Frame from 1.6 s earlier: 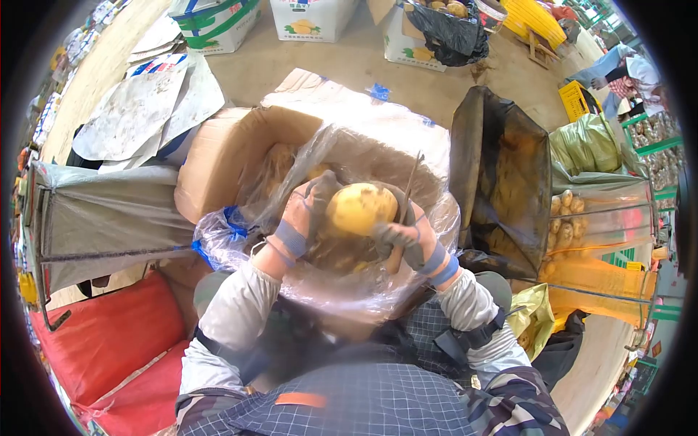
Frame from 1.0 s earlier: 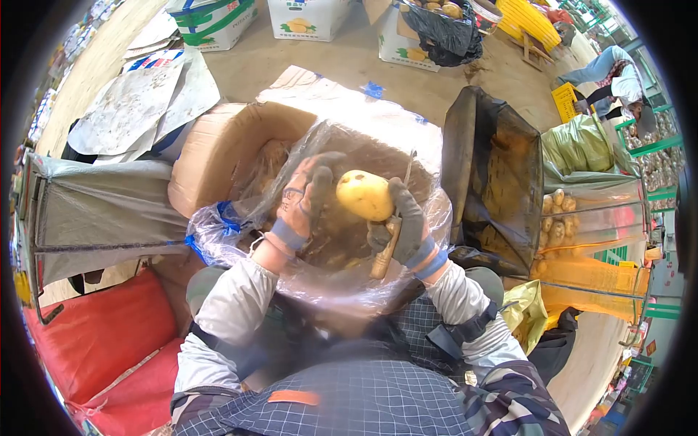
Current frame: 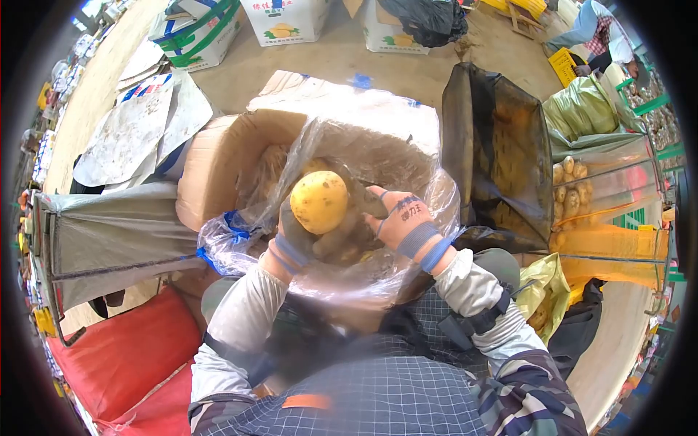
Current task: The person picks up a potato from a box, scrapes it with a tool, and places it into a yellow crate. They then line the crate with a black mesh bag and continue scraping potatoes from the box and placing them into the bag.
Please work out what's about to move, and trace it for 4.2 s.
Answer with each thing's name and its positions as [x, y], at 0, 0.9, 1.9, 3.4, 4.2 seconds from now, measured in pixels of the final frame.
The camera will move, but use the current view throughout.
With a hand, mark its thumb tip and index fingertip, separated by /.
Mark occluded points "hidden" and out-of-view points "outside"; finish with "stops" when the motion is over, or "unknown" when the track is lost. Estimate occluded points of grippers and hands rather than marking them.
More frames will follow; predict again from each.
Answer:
wooden-handled knife: [384, 209] [518, 195] [399, 209] [387, 201] [382, 214]
oval yellow potato: [320, 202] [504, 172] hidden hidden hidden
left hand: [319, 198]/[340, 192] [329, 200]/[308, 196] [303, 193]/[340, 194] [305, 189]/[341, 197] [306, 181]/[334, 186]
right hand: [367, 214]/[376, 185] [509, 163]/[504, 167] [377, 247]/[386, 180] [372, 204]/[374, 171] [366, 233]/[360, 199]

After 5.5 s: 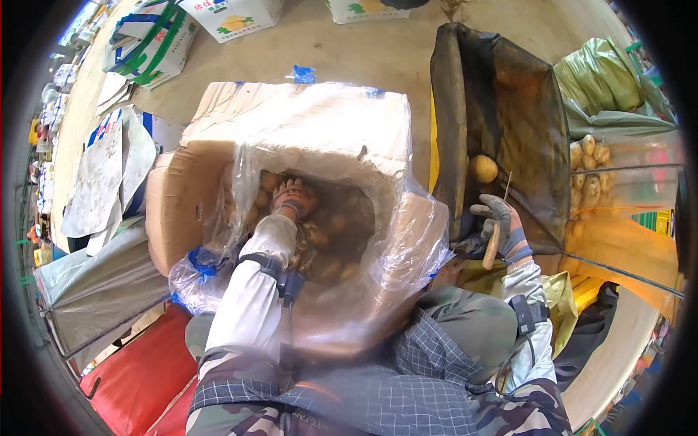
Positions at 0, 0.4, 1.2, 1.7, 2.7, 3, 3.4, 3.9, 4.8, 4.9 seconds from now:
wooden-handled knife: [498, 221] [489, 221] [504, 199] [342, 341] [309, 311] [319, 304] [328, 238] [335, 248] [325, 249] [320, 264]
oval yellow potato: [483, 168] [502, 127] stops
large long muddy potato: hidden [296, 224] [284, 217] [243, 315] [244, 256] [237, 284] [239, 255] [248, 244] [241, 251] [251, 240]
left hand: [314, 199]/[297, 179] [292, 221]/[289, 195] [276, 229]/[274, 197] [231, 363]/[217, 272] [199, 261]/[191, 223] [191, 297]/[207, 231] [233, 285]/[213, 228] [219, 256]/[235, 226] [206, 254]/[235, 237] [218, 246]/[245, 231]
right hand: [493, 198]/[485, 196] [481, 197]/[474, 197] [486, 185]/[485, 178] [285, 307]/[280, 274] [266, 309]/[267, 249] [276, 299]/[271, 253] [318, 253]/[330, 218] [313, 260]/[319, 231] [302, 258]/[312, 236] [300, 266]/[306, 245]

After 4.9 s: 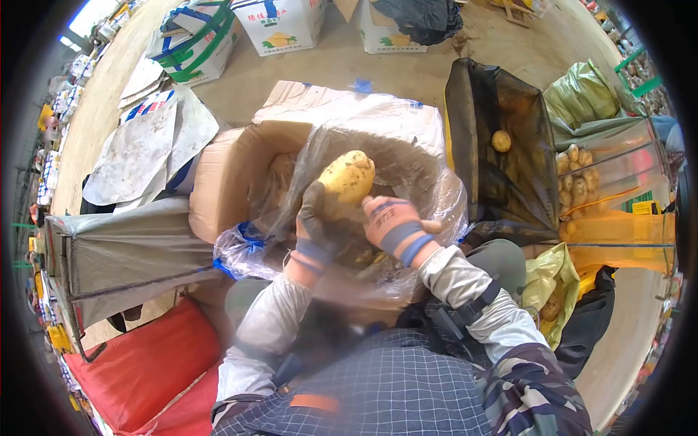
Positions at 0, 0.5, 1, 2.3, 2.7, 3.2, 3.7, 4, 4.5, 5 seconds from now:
wooden-handled knife: [384, 218] [383, 221] [400, 190] [385, 199] [400, 214] [540, 287] [604, 326] [607, 315] [611, 295] [615, 272]
large long muddy potato: [344, 183] [342, 187] [347, 174] [349, 190] [350, 206] [360, 221] [590, 306] [532, 331] [538, 327] [538, 327]
left hand: [316, 183]/[335, 178] [317, 187]/[329, 180] [329, 195]/[334, 161] [326, 186]/[334, 168] [330, 196]/[333, 179] [334, 198]/[336, 178] [376, 187]/[374, 174] [528, 230]/[527, 223] [338, 189]/[340, 191] [353, 221]/[342, 206]
right hand: [368, 219]/[372, 203] [367, 226]/[366, 212] [380, 172]/[370, 149] [374, 201]/[384, 179] [369, 182]/[360, 179] [371, 217]/[395, 187] [601, 316]/[603, 297] [538, 334]/[554, 316] [559, 310]/[570, 305] [607, 254]/[611, 246]

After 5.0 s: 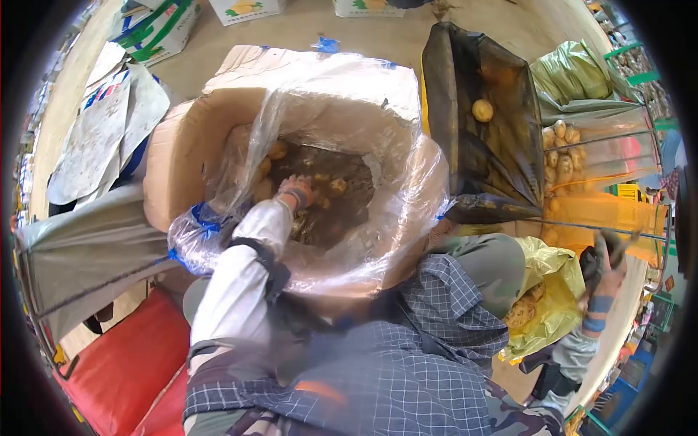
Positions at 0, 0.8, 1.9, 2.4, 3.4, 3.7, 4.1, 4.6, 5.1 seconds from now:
wooden-handled knife: [611, 262] [438, 123] [363, 194] [361, 149] [365, 160] [373, 192] [369, 187] [375, 176] [373, 175]
left hand: [319, 195]/[307, 178] [319, 189]/[302, 176] [262, 155]/[310, 149] [253, 152]/[288, 141] [268, 173]/[308, 153] [271, 164]/[306, 150] [270, 157]/[300, 143] [313, 180]/[294, 134] [313, 191]/[290, 123]
right hand: [604, 242]/[608, 234] [407, 135]/[409, 126] [347, 206]/[350, 181] [344, 152]/[360, 129] [356, 173]/[363, 136] [352, 209]/[347, 180] [346, 193]/[342, 164] [353, 188]/[348, 156] [339, 143]/[333, 137]

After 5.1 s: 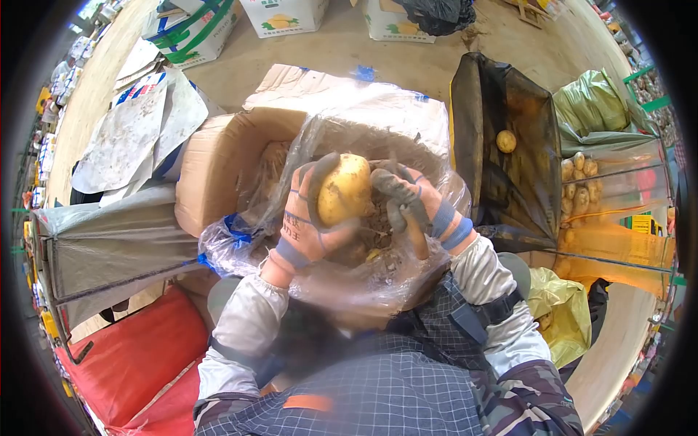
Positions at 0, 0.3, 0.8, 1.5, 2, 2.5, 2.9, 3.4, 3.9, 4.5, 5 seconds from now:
wooden-handled knife: [406, 209] [395, 210] [394, 200] [417, 244] hidden [668, 268] [447, 214] [443, 161] [419, 162] [376, 208] [414, 208]
large mud-spotted potato: [344, 191] [351, 198] [348, 200] [383, 215] hidden hidden hidden hidden hidden hidden hidden
left hand: [352, 220]/[336, 158] [354, 230]/[337, 162] [354, 233]/[333, 163] [335, 204]/[349, 165] [328, 204]/[337, 195] [342, 228]/[356, 213] [298, 199]/[296, 192] [307, 213]/[313, 195] [282, 202]/[288, 177] [353, 261]/[344, 198] [328, 211]/[343, 199]
right hand: [379, 180]/[370, 170] [371, 181]/[357, 173] [375, 181]/[357, 163] [408, 192]/[384, 191] unknown

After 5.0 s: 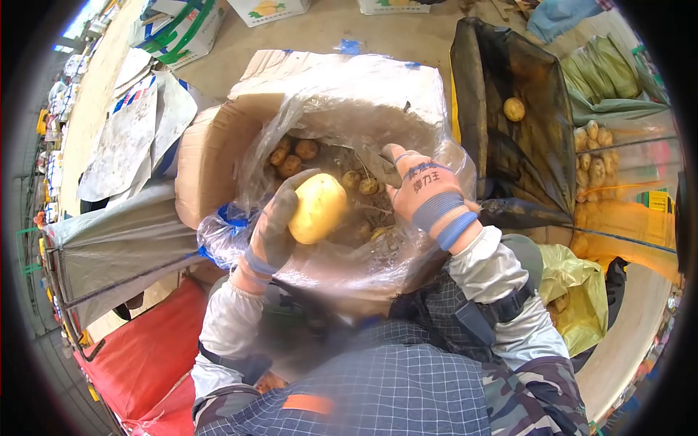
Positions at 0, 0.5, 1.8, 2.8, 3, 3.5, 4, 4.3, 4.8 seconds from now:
wooden-handled knife: [404, 183] [384, 193] [540, 204] [510, 142] [396, 197] [409, 222] [375, 189] [472, 166] [535, 184]
smooth yellow potato: [317, 208] [341, 204] [524, 188] [514, 140] [511, 129] stops
round brownish potato: hidden hidden [248, 210] [296, 202] [324, 212] [331, 200] [340, 203] [429, 135] [495, 166]
left hand: [295, 193]/[321, 179] [304, 193]/[333, 182] [227, 180]/[229, 160] [279, 185]/[309, 183] [290, 192]/[330, 190] [302, 187]/[334, 182] [304, 188]/[330, 189] [335, 184]/[350, 192] [362, 237]/[373, 221]
right hand: [388, 190]/[393, 149] [358, 224]/[352, 168] [524, 178]/[532, 187] [491, 149]/[485, 125] [400, 214]/[402, 181] [391, 218]/[385, 212] [365, 220]/[358, 159] [431, 158]/[438, 109] [519, 162]/[522, 165]

